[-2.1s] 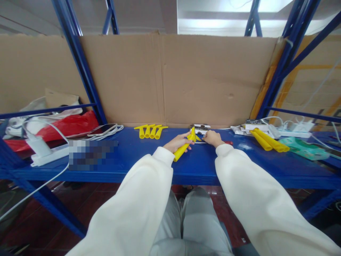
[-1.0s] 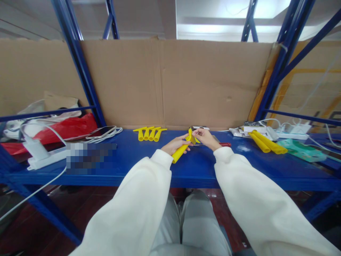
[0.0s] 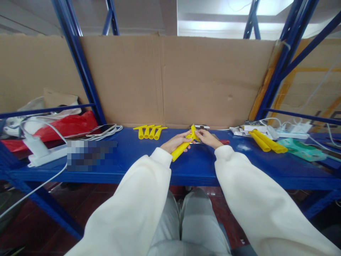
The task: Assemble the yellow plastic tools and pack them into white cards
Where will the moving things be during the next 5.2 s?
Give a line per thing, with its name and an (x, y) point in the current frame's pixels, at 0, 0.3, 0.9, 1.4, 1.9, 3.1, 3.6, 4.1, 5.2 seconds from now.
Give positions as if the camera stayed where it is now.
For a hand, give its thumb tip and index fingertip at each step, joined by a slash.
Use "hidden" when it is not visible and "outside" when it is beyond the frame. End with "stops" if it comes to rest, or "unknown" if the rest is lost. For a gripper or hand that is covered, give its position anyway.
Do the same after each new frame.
yellow plastic scraper: (184, 145) (183, 142) (178, 142) stops
red-handled screwdriver: (215, 143) (215, 143) (208, 143) (208, 142) hidden (205, 136) stops
left hand: (192, 140)/(193, 130) (190, 137)/(188, 127) (181, 137)/(176, 128) (182, 138)/(177, 129) (182, 139)/(178, 129) (180, 137)/(176, 130) stops
right hand: (192, 131)/(193, 135) (195, 130)/(196, 133) (213, 139)/(212, 140) (217, 143)/(213, 142) unknown

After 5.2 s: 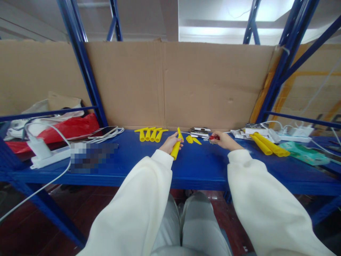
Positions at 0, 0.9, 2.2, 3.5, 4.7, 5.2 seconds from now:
right hand: (211, 140)/(211, 139) (210, 141)/(213, 140) (207, 143)/(211, 144) stops

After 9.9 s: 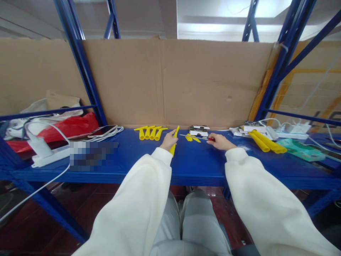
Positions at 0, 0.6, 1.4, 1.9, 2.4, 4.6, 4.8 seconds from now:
yellow plastic scraper: (174, 142) (176, 142) (176, 141) (178, 142) (177, 141) (167, 133) (174, 134)
white and black packaging card: hidden hidden (198, 132) (198, 132) (198, 130) (180, 135) (181, 133)
left hand: (177, 140)/(175, 129) (181, 143)/(174, 131) (180, 141)/(175, 132) (180, 141)/(176, 133) (181, 140)/(178, 135) (171, 127)/(157, 123) (171, 128)/(154, 123)
right hand: (207, 141)/(207, 141) (209, 145)/(208, 145) (199, 135)/(206, 132) (200, 135)/(205, 133) (201, 130)/(206, 130) (186, 135)/(191, 136) (187, 134)/(192, 134)

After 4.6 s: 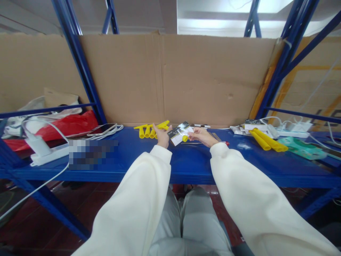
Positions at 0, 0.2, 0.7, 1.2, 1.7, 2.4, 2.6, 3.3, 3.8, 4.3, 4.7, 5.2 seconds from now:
yellow plastic scraper: (167, 132) (174, 132) (178, 132) (192, 141) (196, 144) (196, 145) (196, 145) (194, 145) (194, 148) (196, 146) (243, 127) (249, 137)
white and black packaging card: (180, 133) (181, 131) (181, 131) (184, 127) (185, 131) (186, 132) (185, 132) (183, 133) (180, 136) (182, 132) (234, 112) (242, 126)
left hand: (170, 125)/(156, 121) (171, 126)/(154, 122) (174, 126)/(157, 121) (172, 122)/(176, 124) (182, 132)/(182, 128) (183, 135)/(181, 132) (181, 134)/(180, 130) (175, 133)/(175, 129) (172, 134)/(174, 129) (173, 126)/(174, 126) (175, 130)/(173, 126) (176, 133)/(174, 128)
right hand: (186, 134)/(192, 134) (187, 132)/(193, 133) (186, 131)/(192, 133) (187, 127)/(195, 130) (188, 129)/(193, 128) (191, 130)/(192, 128) (191, 130)/(192, 129) (184, 137)/(188, 131) (185, 143)/(182, 140) (186, 142)/(181, 138) (234, 124)/(230, 119) (243, 134)/(238, 129)

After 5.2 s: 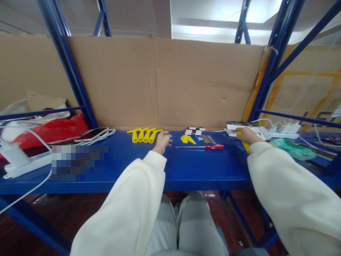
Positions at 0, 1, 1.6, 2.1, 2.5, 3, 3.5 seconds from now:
yellow plastic scraper: (243, 139) hidden (240, 146) stops
white and black packaging card: (236, 128) hidden (234, 137) stops
yellow plastic scraper: (153, 136) (153, 136) (153, 134) (156, 135) (163, 137) (163, 137) (160, 127)
left hand: (171, 136)/(169, 131) (172, 137)/(171, 132) (160, 137)/(157, 132) (160, 140)/(159, 136) (161, 140)/(158, 138) (161, 142)/(159, 134) (162, 129)/(160, 122)

